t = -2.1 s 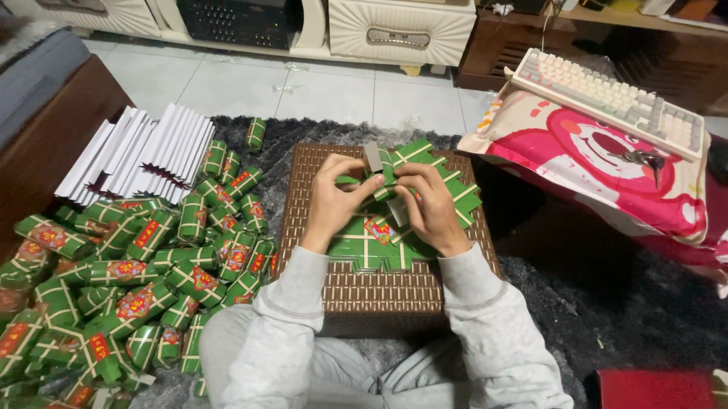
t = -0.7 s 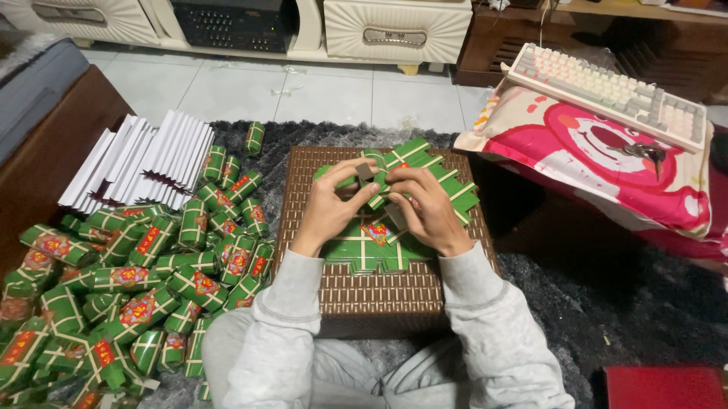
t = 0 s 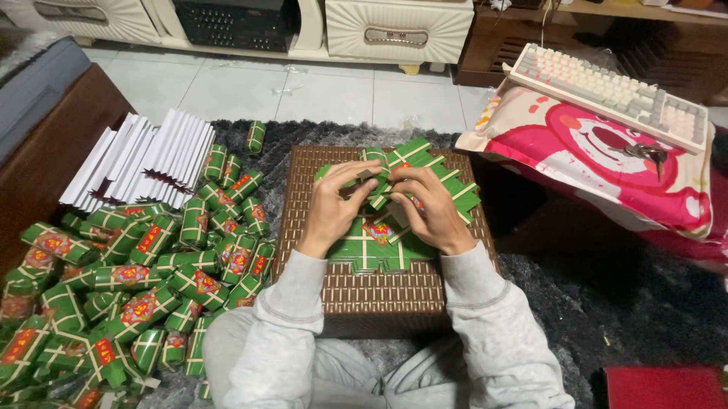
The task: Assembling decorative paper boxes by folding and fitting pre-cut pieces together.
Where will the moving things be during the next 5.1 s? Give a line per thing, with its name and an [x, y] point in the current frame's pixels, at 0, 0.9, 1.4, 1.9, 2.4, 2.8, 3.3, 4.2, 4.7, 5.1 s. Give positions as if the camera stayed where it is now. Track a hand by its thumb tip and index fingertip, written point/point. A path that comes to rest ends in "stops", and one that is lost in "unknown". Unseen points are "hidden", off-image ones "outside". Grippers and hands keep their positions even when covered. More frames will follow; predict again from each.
green cylindrical paper box: [377, 177] [387, 180] [387, 179] [389, 178] [393, 176] [395, 175] [395, 174] [387, 159] [385, 158] [380, 159]
left hand: [376, 181]/[384, 169] [384, 197]/[372, 157] [399, 197]/[379, 152] [377, 176]/[375, 159] [384, 182]/[387, 176] [387, 184]/[391, 178] [385, 185]/[391, 179] [376, 181]/[371, 185] stops
right hand: [394, 194]/[393, 193] [420, 174]/[412, 165] [408, 186]/[429, 163] [417, 177]/[435, 138] [404, 178]/[405, 170] [406, 176]/[406, 168] [406, 182]/[404, 166] [386, 190]/[391, 188] stops

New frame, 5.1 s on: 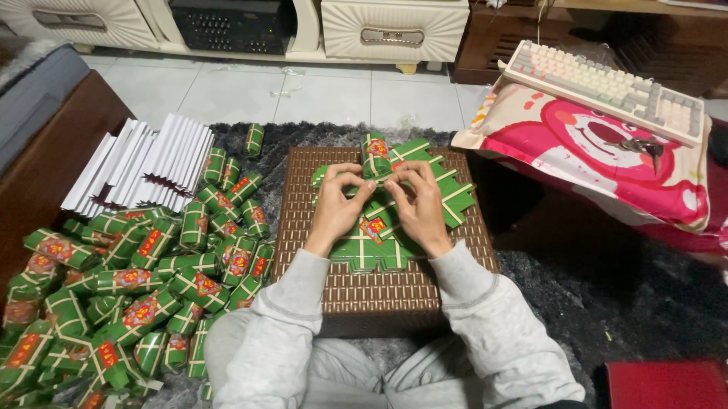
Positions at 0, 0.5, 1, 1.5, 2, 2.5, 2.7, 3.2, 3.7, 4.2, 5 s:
green cylindrical paper box: [375, 157] [374, 151] [375, 147] [377, 139] [370, 148] [370, 139] [395, 152] [370, 168] [151, 333] [157, 353] [157, 353]
green pre-cut sheet with grey back: [403, 193] [403, 193] [403, 193] [403, 193] [403, 193] [403, 193] [403, 193] [403, 193] [391, 190] [391, 185] [361, 117]
left hand: [373, 185]/[367, 189] [374, 184]/[369, 188] [378, 187]/[375, 190] [384, 187]/[373, 184] [371, 171]/[350, 155] [380, 186]/[355, 147] [383, 196]/[377, 158] [385, 203]/[361, 155] [383, 180]/[352, 144] [385, 204]/[346, 156] [331, 157]/[323, 150]
right hand: [387, 185]/[389, 184] [391, 182]/[393, 183] [391, 180]/[394, 181] [395, 175]/[398, 173] [390, 180]/[393, 177] [395, 178]/[396, 175] [401, 169]/[415, 144] [369, 197]/[385, 161] [400, 182]/[423, 160] [412, 189]/[450, 152] [424, 167]/[435, 146]

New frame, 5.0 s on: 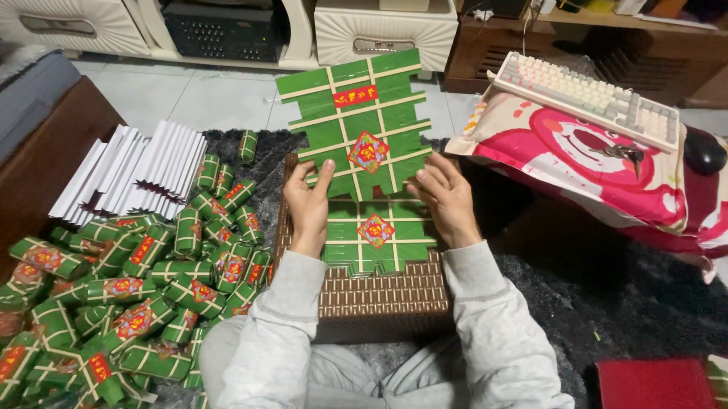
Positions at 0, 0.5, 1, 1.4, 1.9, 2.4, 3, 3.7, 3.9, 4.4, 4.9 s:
green pre-cut sheet with grey back: [359, 126] [387, 135] [399, 160] [392, 161] [373, 151] [374, 151] [384, 141] [365, 179] stops
left hand: [329, 165]/[321, 159] [321, 153]/[266, 148] [365, 180]/[357, 172] [373, 179]/[362, 185] [353, 171]/[347, 174] [351, 173]/[345, 174] [327, 168]/[326, 159] [364, 216]/[366, 213] [364, 206]/[365, 206] [389, 215]/[387, 211] [401, 213]/[398, 213]
right hand: [420, 174]/[430, 154] [453, 161]/[448, 158] [468, 158]/[474, 157] [441, 161]/[445, 153] [424, 166]/[446, 147] [429, 172]/[432, 164] [425, 171]/[444, 149] [391, 213]/[392, 212] [391, 210]/[391, 198] [410, 214]/[402, 204] [415, 210]/[410, 208]

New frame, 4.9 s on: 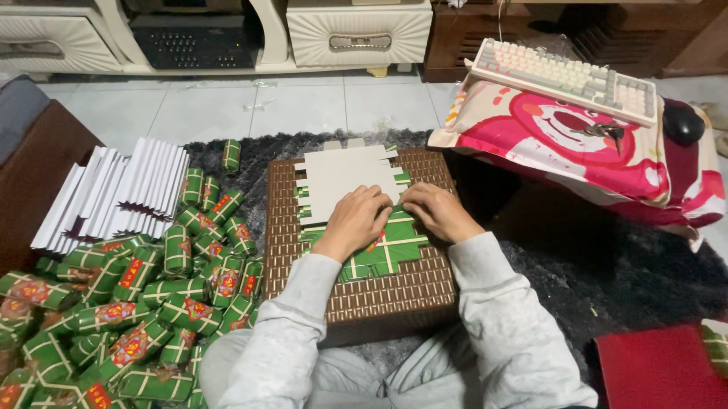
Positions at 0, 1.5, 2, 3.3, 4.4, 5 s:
left hand: [390, 211]/[388, 211] [308, 221]/[328, 222] [316, 214]/[343, 216] [311, 218]/[328, 207] [340, 223]/[347, 218] [339, 225]/[345, 219]
right hand: [404, 207]/[398, 205] [386, 211]/[386, 209] [385, 212]/[386, 208] [393, 212]/[386, 208] [408, 206]/[400, 201] [392, 202]/[396, 196]

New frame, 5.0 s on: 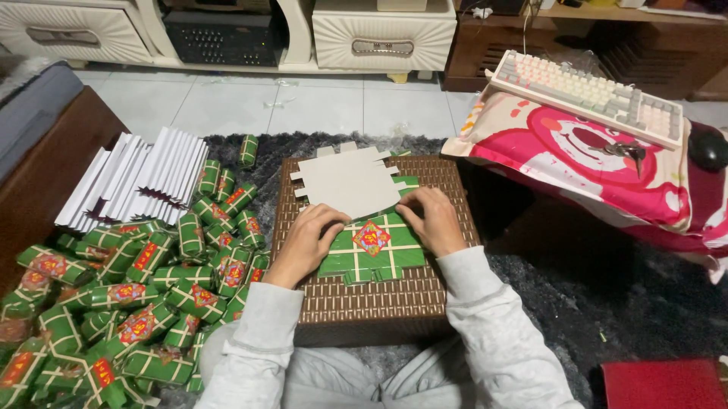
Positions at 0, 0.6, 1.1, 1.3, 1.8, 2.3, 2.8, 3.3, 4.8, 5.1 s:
green pre-cut sheet with grey back: [348, 184] [355, 188] [355, 189] [352, 186] [353, 185] [354, 186] [355, 186] [372, 179] [373, 201] [376, 201]
left hand: [344, 227]/[350, 222] [342, 227]/[347, 221] [348, 227]/[349, 222] [343, 220]/[351, 218] [346, 222]/[352, 226] [350, 228]/[355, 224] [362, 220]/[360, 215] [346, 199]/[352, 190] [326, 191]/[315, 158] [324, 193]/[322, 170]
right hand: [399, 209]/[402, 203] [389, 221]/[380, 204] [378, 219]/[376, 221] [376, 218]/[371, 209] [361, 223]/[358, 222] [375, 219]/[372, 217] [414, 179]/[409, 174] [402, 194]/[404, 187] [413, 186]/[426, 145] [414, 185]/[427, 143]

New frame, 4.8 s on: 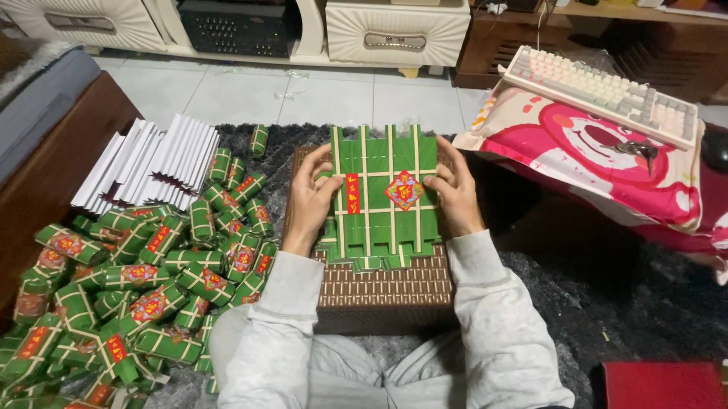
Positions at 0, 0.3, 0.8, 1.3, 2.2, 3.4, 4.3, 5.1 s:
left hand: [339, 180]/[328, 147] [337, 181]/[335, 158] [337, 179]/[340, 167] [336, 167]/[318, 142] [343, 222]/[350, 217] [349, 224]/[351, 206] [356, 222]/[351, 218] [355, 219]/[353, 213]
right hand: [425, 177]/[438, 137] [425, 176]/[439, 135] [428, 176]/[439, 142] [430, 167]/[442, 137] [395, 200]/[391, 187] [361, 213]/[361, 206] [366, 219]/[363, 211] [361, 219]/[362, 213]

